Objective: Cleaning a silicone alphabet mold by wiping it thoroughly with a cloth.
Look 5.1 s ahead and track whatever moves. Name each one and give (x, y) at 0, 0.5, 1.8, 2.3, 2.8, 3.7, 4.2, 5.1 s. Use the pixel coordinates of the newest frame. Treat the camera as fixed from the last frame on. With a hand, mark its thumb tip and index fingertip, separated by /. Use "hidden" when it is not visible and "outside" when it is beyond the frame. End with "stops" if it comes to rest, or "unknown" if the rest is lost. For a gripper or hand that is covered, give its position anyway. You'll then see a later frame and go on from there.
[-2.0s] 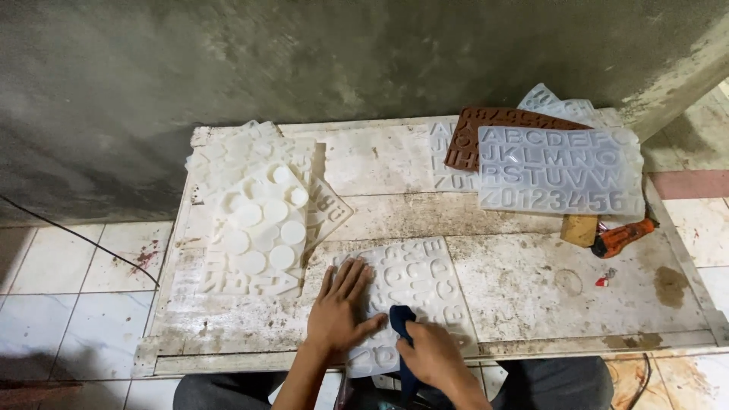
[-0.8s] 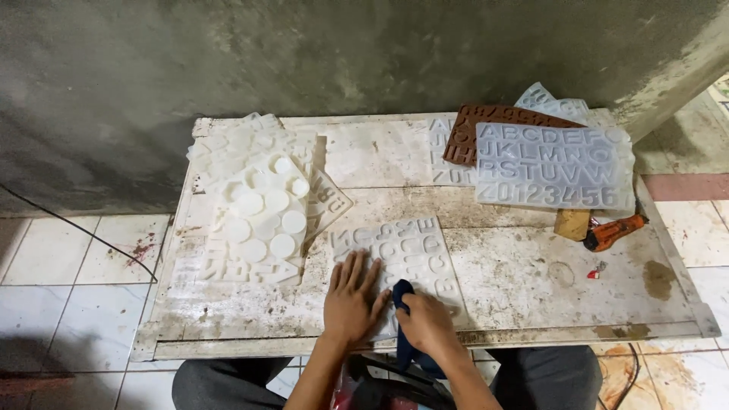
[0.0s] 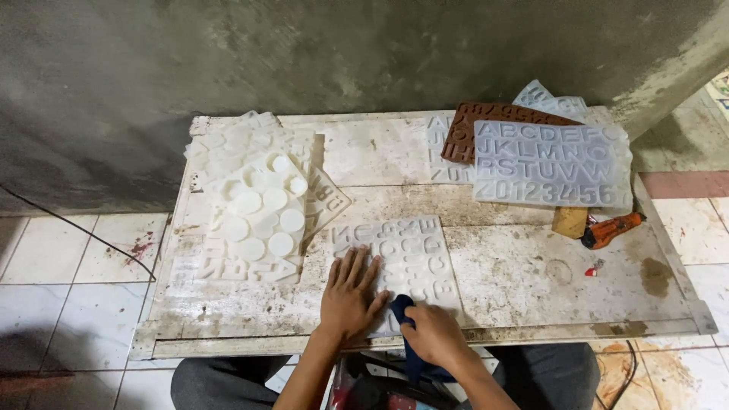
dark blue cloth: (406, 319) (418, 319) (395, 339) (432, 346) (429, 342) (438, 343) (430, 330) (439, 307)
left hand: (388, 293)/(379, 255) (389, 295)/(380, 256) (389, 295)/(379, 257) (396, 304)/(389, 262) (418, 331)/(400, 267) (414, 313)/(401, 267) (413, 308)/(397, 265) (413, 308)/(395, 263)
right hand: (402, 323)/(415, 332) (412, 322)/(423, 330) (390, 355)/(398, 354) (432, 348)/(435, 345) (424, 347)/(432, 351) (434, 345)/(438, 335) (424, 337)/(434, 322) (435, 309)/(445, 321)

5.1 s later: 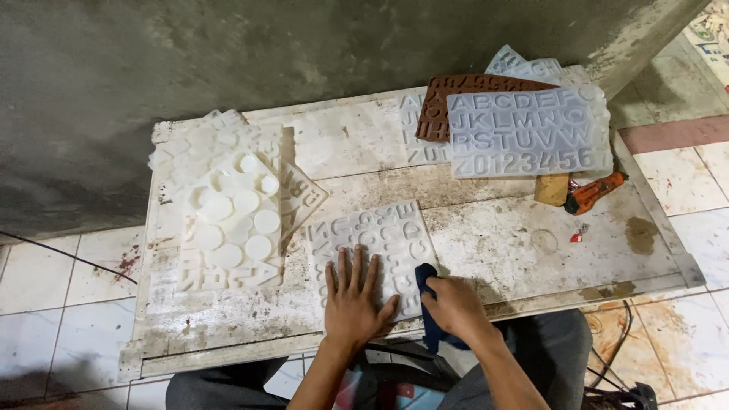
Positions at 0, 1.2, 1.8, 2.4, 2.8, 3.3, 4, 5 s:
dark blue cloth: (427, 292) (446, 309) (441, 318) (459, 315) (446, 319) (429, 293) (438, 304) (415, 304)
left hand: (399, 297)/(376, 253) (394, 305)/(407, 270) (426, 314)/(415, 275) (425, 315)/(415, 274) (425, 315)/(415, 274) (425, 315)/(415, 274) (401, 301)/(388, 269) (405, 309)/(393, 273)
right hand: (423, 294)/(435, 305) (441, 312)/(454, 324) (439, 330)/(445, 327) (452, 314)/(462, 302) (438, 310)/(453, 305) (427, 302)/(432, 295) (433, 295)/(440, 296) (406, 295)/(417, 290)

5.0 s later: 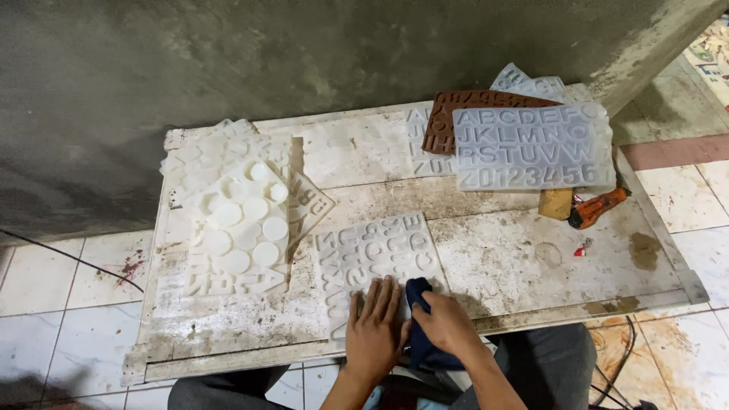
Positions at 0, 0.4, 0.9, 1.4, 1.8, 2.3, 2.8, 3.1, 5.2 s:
dark blue cloth: (419, 313) (414, 313) (415, 314) (427, 312) (401, 300) (410, 300) (409, 300) (437, 310) (437, 310)
left hand: (410, 318)/(398, 282) (414, 323)/(398, 284) (407, 324)/(393, 279) (408, 318)/(393, 279) (401, 314)/(385, 272) (402, 315)/(388, 277) stops
right hand: (410, 304)/(421, 299) (410, 317)/(417, 323) (400, 287)/(410, 281) (410, 280)/(417, 268) (394, 294)/(400, 300) (405, 307)/(415, 316) (410, 309)/(418, 311) (429, 289)/(439, 291) (436, 282)/(447, 278)

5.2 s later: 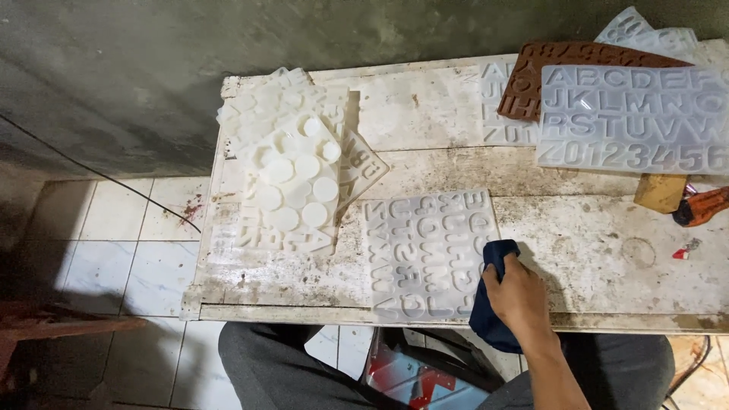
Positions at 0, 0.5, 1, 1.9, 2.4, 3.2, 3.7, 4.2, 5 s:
dark blue cloth: (490, 296) (490, 300) (491, 296) (448, 268) (441, 317) (456, 270) (455, 302) (632, 332) (504, 265)
right hand: (494, 267)/(505, 263) (492, 268)/(502, 270) (483, 261)/(501, 273) (408, 280)/(409, 287) (461, 334)/(451, 339) (401, 252)/(408, 226) (442, 352)/(449, 339) (625, 358)/(624, 356) (494, 262)/(479, 241)

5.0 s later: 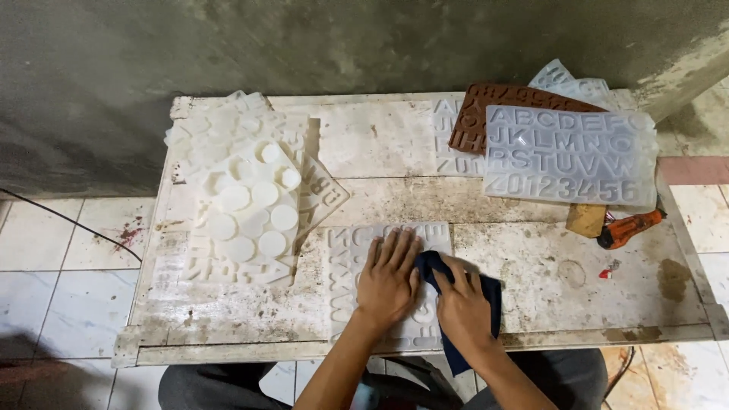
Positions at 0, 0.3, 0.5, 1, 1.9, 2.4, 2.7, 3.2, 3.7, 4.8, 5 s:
dark blue cloth: (458, 290) (462, 311) (465, 323) (456, 299) (471, 326) (455, 313) (452, 313) (458, 315) (444, 319) (429, 314) (420, 309)
left hand: (418, 271)/(419, 236) (418, 269)/(418, 237) (418, 270)/(418, 237) (420, 268)/(418, 235) (420, 270)/(416, 236) (427, 267)/(428, 229) (427, 268)/(426, 229) (430, 268)/(422, 228) (423, 258)/(424, 228) (398, 258)/(400, 229) (398, 258)/(398, 227)
right hand: (449, 288)/(435, 268) (456, 329)/(444, 307) (458, 352)/(447, 329) (439, 273)/(442, 248) (473, 334)/(474, 313) (434, 275)/(440, 251) (443, 311)/(447, 286) (447, 277)/(447, 254) (439, 341)/(443, 312) (408, 270)/(409, 251) (425, 309)/(410, 280)

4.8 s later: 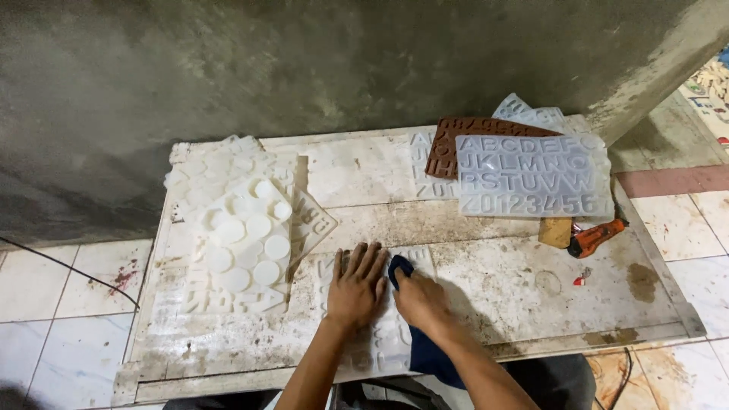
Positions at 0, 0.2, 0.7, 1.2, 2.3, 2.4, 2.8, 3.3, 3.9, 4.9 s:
dark blue cloth: (419, 330) (411, 326) (421, 377) (432, 341) (436, 340) (440, 346) (427, 351) (428, 368) (426, 356) (399, 348)
left hand: (385, 279)/(386, 252) (385, 279)/(384, 249) (385, 276)/(383, 249) (381, 270)/(374, 242) (408, 302)/(399, 258) (408, 304)/(399, 259) (408, 309)/(399, 259) (408, 314)/(398, 262) (377, 289)/(378, 271) (349, 302)/(346, 271)
right hand: (396, 290)/(396, 272) (415, 326)/(400, 300) outside/(417, 383) (424, 339)/(421, 317) (431, 352)/(432, 323) (435, 345)/(435, 322) (420, 374)/(424, 346) (423, 348)/(416, 338) (419, 352)/(421, 324) (395, 358)/(396, 334)

